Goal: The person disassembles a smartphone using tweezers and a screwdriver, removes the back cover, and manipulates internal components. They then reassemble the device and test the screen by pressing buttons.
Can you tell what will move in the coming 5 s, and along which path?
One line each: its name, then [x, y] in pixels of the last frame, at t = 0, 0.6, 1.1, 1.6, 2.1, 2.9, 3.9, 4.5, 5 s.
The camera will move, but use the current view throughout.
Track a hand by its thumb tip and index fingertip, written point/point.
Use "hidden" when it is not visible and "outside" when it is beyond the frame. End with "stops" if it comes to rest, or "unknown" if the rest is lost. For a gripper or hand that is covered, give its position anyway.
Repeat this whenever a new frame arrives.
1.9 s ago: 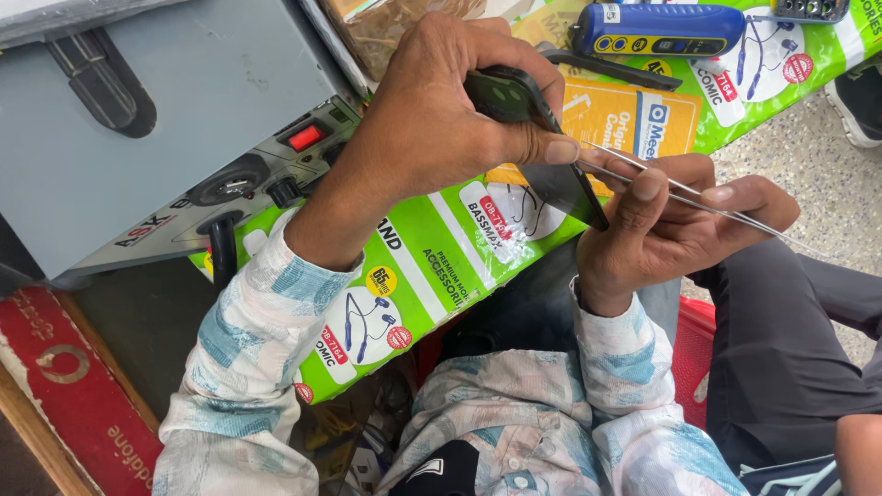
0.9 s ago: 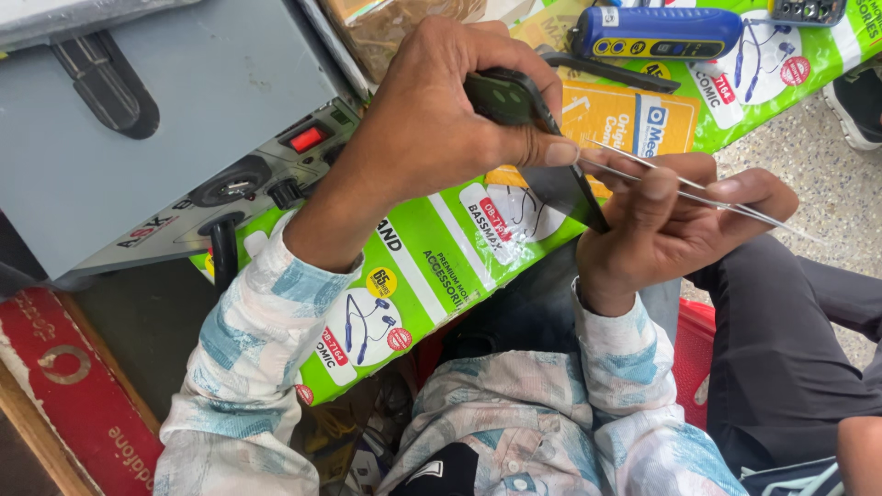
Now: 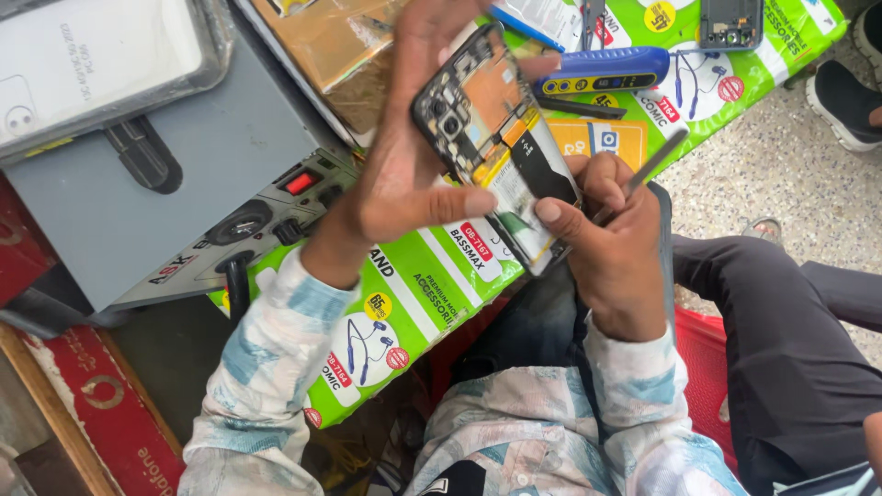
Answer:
opened smartphone with screen: [499, 149] [497, 203] [517, 223] [520, 226] [517, 221] [516, 214] [510, 215] [512, 229] [510, 233]
metal tweezers: [639, 176] [759, 225] [686, 186] [656, 185] [655, 181] [678, 227] [707, 190] [712, 195] [705, 209]
left hand: [486, 199]/outside [414, 105]/[556, 113] [464, 115]/[595, 128] [486, 119]/[595, 156] [473, 102]/[589, 140] [487, 120]/[584, 133] [492, 104]/[591, 150] [510, 122]/[605, 173] [509, 119]/[602, 166]
right hand: [543, 208]/[603, 211] [778, 195]/[682, 231] [642, 172]/[621, 152] [578, 195]/[562, 178] [611, 186]/[577, 152] [588, 173]/[613, 153] [764, 147]/[689, 160] [701, 188]/[719, 185] [662, 191]/[828, 199]

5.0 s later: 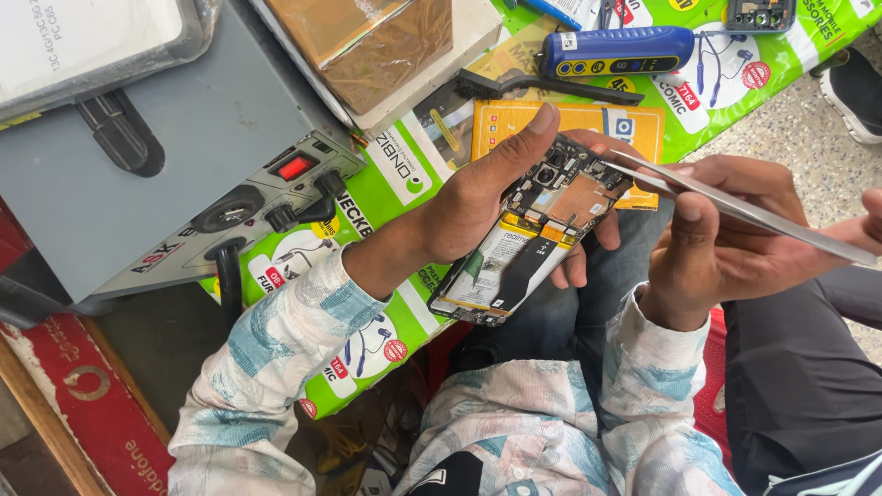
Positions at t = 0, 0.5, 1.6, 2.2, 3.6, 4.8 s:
opened smartphone with screen: [529, 230] [526, 230] [514, 245] [508, 253] [515, 238] [518, 184]
metal tweezers: [737, 209] [738, 216] [734, 223] [734, 217] [707, 164] [618, 162]
left hand: [536, 106]/[632, 160] [539, 114]/[629, 159] [562, 116]/[626, 185] [563, 123]/[619, 221] [554, 115]/[623, 195] [532, 91]/[597, 115]
right hand: [693, 188]/[874, 204] [672, 197]/[859, 210] [676, 185]/[760, 208] [681, 198]/[770, 198] [675, 176]/[730, 161] [552, 180]/[609, 110]

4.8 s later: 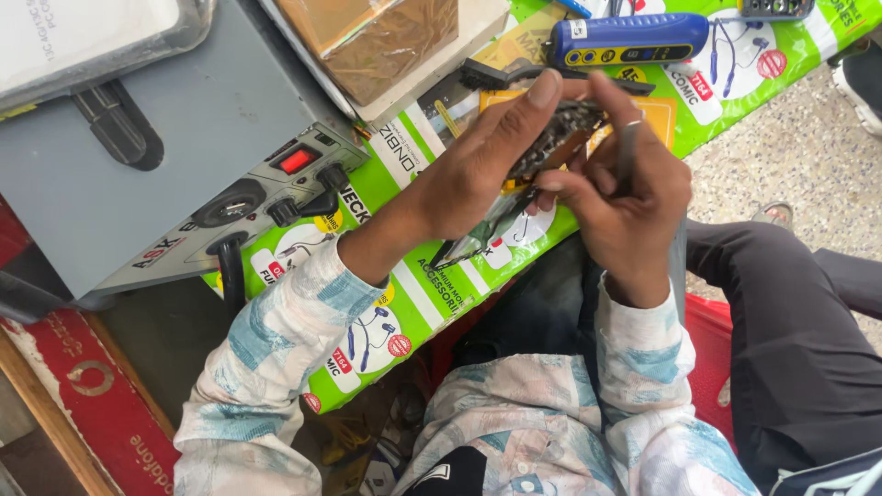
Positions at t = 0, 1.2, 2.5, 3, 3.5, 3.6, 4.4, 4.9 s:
opened smartphone with screen: [524, 176] [579, 169] [527, 122] [525, 120] [537, 128] [538, 126] [536, 121] [538, 116]
metal tweezers: [627, 154] [686, 183] [734, 211] [707, 231] [678, 249] [669, 247] [659, 258] [657, 261]
left hand: [540, 79]/[606, 105] [612, 235]/[588, 95] [566, 154]/[493, 65] [575, 168]/[479, 67] [580, 183]/[494, 82] [580, 185]/[495, 85] [580, 175]/[495, 67] [574, 168]/[495, 65]
right hand: [559, 172]/[618, 100] [617, 174]/[646, 165] [729, 207]/[666, 167] [619, 191]/[650, 185] [584, 189]/[617, 186] [582, 188]/[610, 185] [583, 190]/[616, 188] [578, 196]/[620, 196]

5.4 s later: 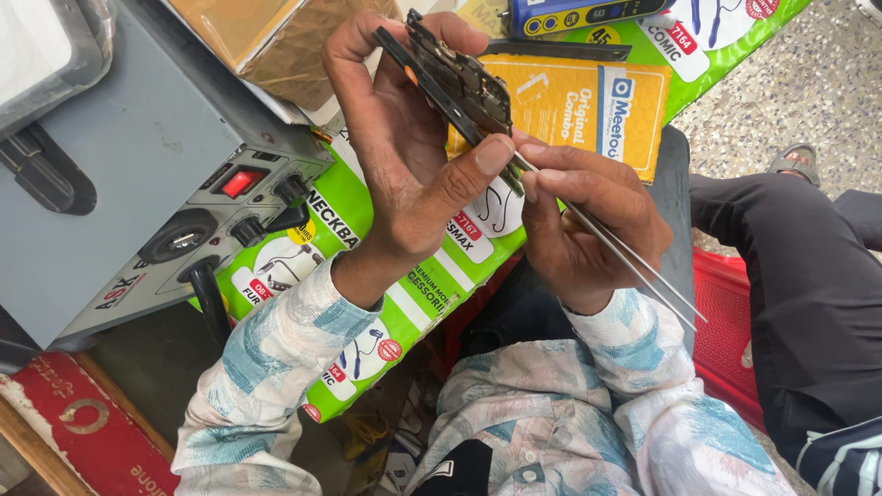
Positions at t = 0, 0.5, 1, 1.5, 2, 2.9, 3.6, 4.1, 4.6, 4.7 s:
opened smartphone with screen: [456, 96] [456, 94] [449, 95] [495, 133] [497, 130] [470, 136] [473, 129] [481, 127] stops
metal tweezers: [609, 237] [612, 235] [629, 218] [621, 160] [634, 157] [679, 116] [665, 226] [674, 228] [683, 216] [684, 214]
left hand: [500, 147]/[398, 46] [494, 140]/[396, 41] [484, 144]/[397, 32] [510, 96]/[470, 54] [527, 115]/[460, 69] [521, 132]/[438, 62] [536, 152]/[436, 86] [534, 147]/[441, 83] [540, 151]/[439, 85] [542, 149]/[441, 83]
right hand: [525, 171]/[562, 171] [529, 171]/[570, 164] [576, 178]/[589, 140] [544, 158]/[577, 148] [564, 144]/[590, 141] [685, 136]/[679, 108] [576, 174]/[615, 171] [593, 173]/[621, 182] [598, 164]/[621, 172] [597, 166]/[620, 170]

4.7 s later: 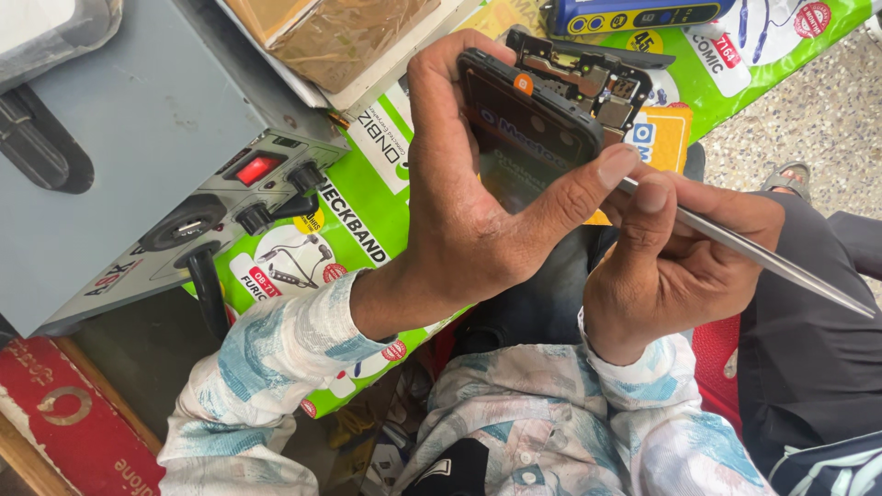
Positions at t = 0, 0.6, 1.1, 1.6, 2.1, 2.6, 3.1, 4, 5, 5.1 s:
opened smartphone with screen: [543, 138] [553, 142] [547, 133] [553, 141] [558, 135] [568, 134] [572, 132] [573, 130] [554, 131] [547, 133]
metal tweezers: [747, 248] [755, 246] [753, 237] [737, 219] [726, 203] [740, 192] [743, 191] [747, 190] [745, 202] [736, 205]
left hand: [617, 169]/[511, 84] [628, 182]/[519, 82] [627, 171]/[518, 84] [520, 115]/[522, 76] [507, 144]/[502, 53] [512, 139]/[507, 44] [511, 155]/[509, 34] [512, 152]/[513, 40] [584, 154]/[491, 13] [592, 176]/[485, 2]
right hand: [658, 187]/[676, 193] [664, 179]/[688, 188] [663, 167]/[685, 178] [668, 155]/[684, 170] [671, 148]/[682, 162] [669, 136]/[682, 148] [674, 138]/[688, 147] [677, 134]/[691, 143] [727, 164]/[705, 165] [725, 170]/[700, 167]

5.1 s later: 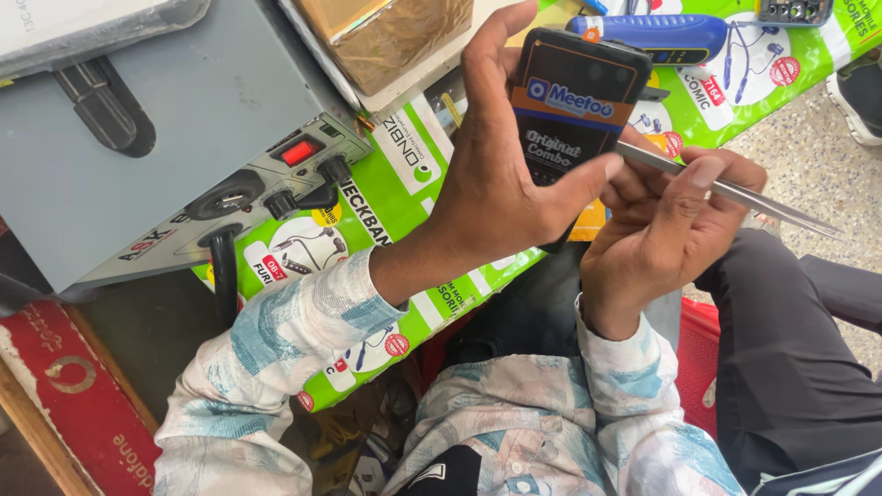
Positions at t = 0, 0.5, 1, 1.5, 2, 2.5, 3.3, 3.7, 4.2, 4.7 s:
opened smartphone with screen: [568, 134] [528, 148] [541, 182] [556, 181] [576, 197] [571, 189] [560, 198] [557, 194] [569, 190] [565, 196]
metal tweezers: [728, 190] [752, 182] hidden hidden hidden hidden [553, 84] stops
left hand: [607, 167]/[527, 19] [537, 175]/outside [488, 178]/[553, 150] [514, 58]/[619, 69] [559, 69]/[653, 91] [559, 78]/[651, 100] [588, 182]/[649, 102] [593, 171]/[652, 102] [589, 170]/[649, 87] [583, 174]/[630, 105]
right hand: [717, 171]/[694, 171] [747, 161]/[721, 156] [597, 157]/[607, 126] [721, 115]/[719, 97] [658, 147]/[692, 114] [656, 152]/[682, 139] [637, 156]/[666, 147] [637, 147]/[712, 152] [644, 143]/[724, 160] [641, 169]/[635, 150]

